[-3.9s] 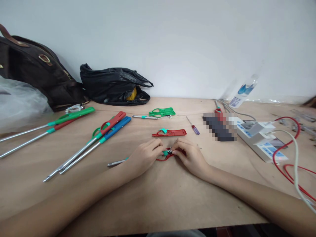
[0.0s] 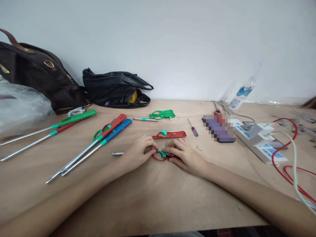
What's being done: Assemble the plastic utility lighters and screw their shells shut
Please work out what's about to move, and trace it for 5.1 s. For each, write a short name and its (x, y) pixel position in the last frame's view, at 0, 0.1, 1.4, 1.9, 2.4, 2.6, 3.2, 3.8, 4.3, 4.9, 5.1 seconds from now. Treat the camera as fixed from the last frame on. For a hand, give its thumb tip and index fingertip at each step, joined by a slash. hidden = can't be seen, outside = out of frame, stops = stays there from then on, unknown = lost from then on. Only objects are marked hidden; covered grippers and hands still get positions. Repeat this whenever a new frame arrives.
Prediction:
red plastic shell half: (170, 135) (170, 135) (169, 135) (171, 128) (168, 140) (166, 150) (166, 153) (166, 153) stops
left hand: (156, 149)/(157, 152) (156, 149)/(158, 151) (154, 145)/(155, 145) (150, 139)/(152, 141) (146, 136)/(148, 138) (146, 138)/(148, 140) (151, 156)/(153, 152) (153, 152)/(152, 154) (152, 152)/(152, 154) (149, 153)/(150, 156) (149, 154)/(154, 156)
right hand: (169, 158)/(162, 152) (169, 158)/(162, 152) (174, 137)/(170, 134) (177, 126)/(175, 130) (172, 144)/(168, 140) (172, 154)/(166, 147) (171, 157)/(167, 151) (172, 157)/(167, 150) (171, 157)/(167, 151) (172, 160)/(169, 152) (173, 163)/(171, 155)

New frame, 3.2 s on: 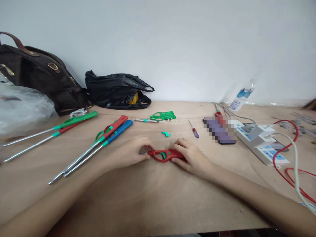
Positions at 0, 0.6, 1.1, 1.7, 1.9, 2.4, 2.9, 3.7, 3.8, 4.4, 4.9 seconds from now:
red lighter body with metal nozzle: (162, 157) (163, 157) (163, 157) (164, 157) (164, 158) (164, 154) (167, 160) (174, 150) (177, 145) (174, 150) (172, 152)
red plastic shell half: (167, 154) (168, 154) (168, 154) (169, 156) (168, 157) (168, 153) (168, 160) (174, 149) (177, 144) (175, 150) (173, 152)
left hand: (153, 157)/(155, 153) (155, 153)/(154, 155) (154, 153)/(153, 155) (151, 155)/(151, 157) (151, 155)/(156, 157) (151, 152)/(154, 155) (164, 159)/(165, 158) (150, 128)/(154, 126) (143, 120)/(146, 120) (157, 146)/(159, 146) (159, 149)/(159, 151)
right hand: (173, 159)/(169, 153) (173, 158)/(168, 151) (173, 158)/(168, 152) (174, 161)/(170, 154) (175, 164)/(173, 156) (177, 157)/(175, 155) (175, 162)/(173, 164) (175, 153)/(180, 154) (178, 148)/(183, 150) (175, 152)/(181, 153) (173, 155)/(178, 155)

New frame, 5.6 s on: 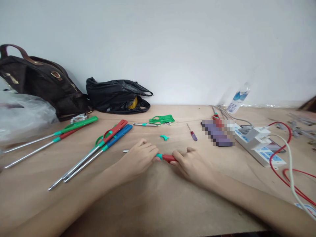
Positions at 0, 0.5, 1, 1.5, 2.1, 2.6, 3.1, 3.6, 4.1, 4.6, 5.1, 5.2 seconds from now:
tiny dark screw: hidden hidden hidden hidden hidden (196, 148) (193, 148) (175, 156) stops
left hand: (161, 158)/(154, 160) (164, 159)/(154, 166) (157, 153)/(150, 159) (161, 160)/(161, 160) (160, 165)/(171, 166) (160, 164)/(171, 164) (160, 164)/(171, 164) (160, 164)/(170, 165) stops
right hand: (171, 162)/(176, 161) (173, 163)/(175, 164) (170, 161)/(173, 158) (169, 163)/(169, 160) (196, 143)/(193, 147) (202, 149)/(198, 154) (196, 150)/(195, 153) (174, 156)/(177, 159) (173, 157)/(176, 160) stops

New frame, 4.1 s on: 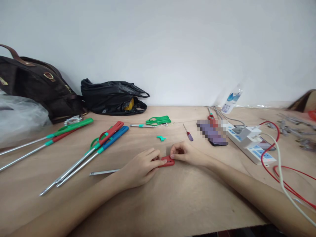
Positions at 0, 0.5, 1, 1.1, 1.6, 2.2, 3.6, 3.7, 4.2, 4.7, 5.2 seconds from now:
small purple-handled screwdriver: (189, 134) (189, 134) (189, 134) (189, 134) (188, 133) (187, 132) (174, 147) (175, 144) (176, 147) stops
right hand: (169, 157)/(172, 160) (170, 159)/(172, 160) (169, 159)/(172, 158) (169, 159)/(172, 158) (184, 135)/(190, 136) (192, 124)/(192, 124) (171, 137)/(171, 139) (173, 137)/(174, 138) (172, 141)/(178, 141) (171, 141)/(177, 140) (174, 143)/(172, 143)

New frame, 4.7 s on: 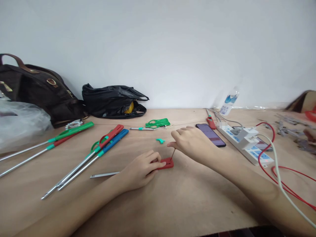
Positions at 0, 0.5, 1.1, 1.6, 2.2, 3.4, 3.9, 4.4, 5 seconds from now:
red lighter body with metal nozzle: (164, 164) (164, 164) (164, 164) (164, 164) (164, 164) (163, 165) (163, 164) (163, 167) (154, 153)
red plastic shell half: (167, 162) (167, 162) (167, 162) (167, 162) (167, 162) (166, 162) (166, 162) (165, 164) (156, 151)
small purple-handled screwdriver: (175, 149) (175, 150) (175, 147) (175, 149) (175, 148) (174, 149) (172, 147) (172, 151) (172, 136)
left hand: (155, 168)/(167, 168) (155, 168)/(167, 169) (155, 168)/(166, 168) (155, 168)/(167, 168) (156, 168)/(167, 168) (155, 168)/(166, 169) (155, 169)/(167, 169) (156, 174)/(168, 169) (149, 159)/(160, 154)
right hand: (170, 143)/(176, 142) (172, 146)/(171, 146) (170, 146)/(175, 145) (168, 143)/(173, 145) (177, 145)/(174, 148) (173, 148)/(178, 146) (175, 145)/(175, 146) (170, 148)/(178, 148) (173, 134)/(175, 135)

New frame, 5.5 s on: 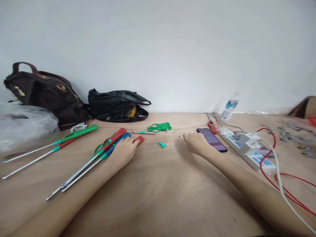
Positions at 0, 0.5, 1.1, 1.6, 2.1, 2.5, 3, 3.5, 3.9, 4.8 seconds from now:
red lighter body with metal nozzle: (137, 142) hidden hidden hidden (127, 142) stops
red plastic shell half: (139, 140) hidden hidden hidden (129, 140) stops
small purple-handled screwdriver: (183, 139) (190, 146) stops
green plastic shell half: (159, 128) (159, 128) (160, 129) (162, 134) (163, 161) (164, 162) (164, 166) stops
green plastic shell half: (160, 125) (160, 125) (161, 125) (162, 128) (162, 153) (157, 151) (159, 148) stops
metal nozzle tube with igniter wires: (146, 133) (146, 133) (146, 133) (146, 133) (146, 133) (146, 133) (146, 133) (146, 133) (150, 133) (148, 147)
left hand: (133, 146)/(140, 142) (145, 131)/(147, 131) (155, 127)/(153, 125) (151, 128)/(150, 129) (149, 154)/(146, 157) (145, 153)/(142, 156) (148, 150)/(146, 152) (149, 147)/(147, 149) (142, 132)/(144, 131) (137, 149)/(139, 150)
right hand: (190, 141)/(187, 142) (171, 128)/(172, 127) (165, 128)/(166, 125) (170, 128)/(170, 131) (177, 156)/(171, 158) (181, 160)/(174, 162) (179, 161)/(176, 167) (179, 162)/(176, 168) (177, 131)/(173, 131) (177, 154)/(176, 154)

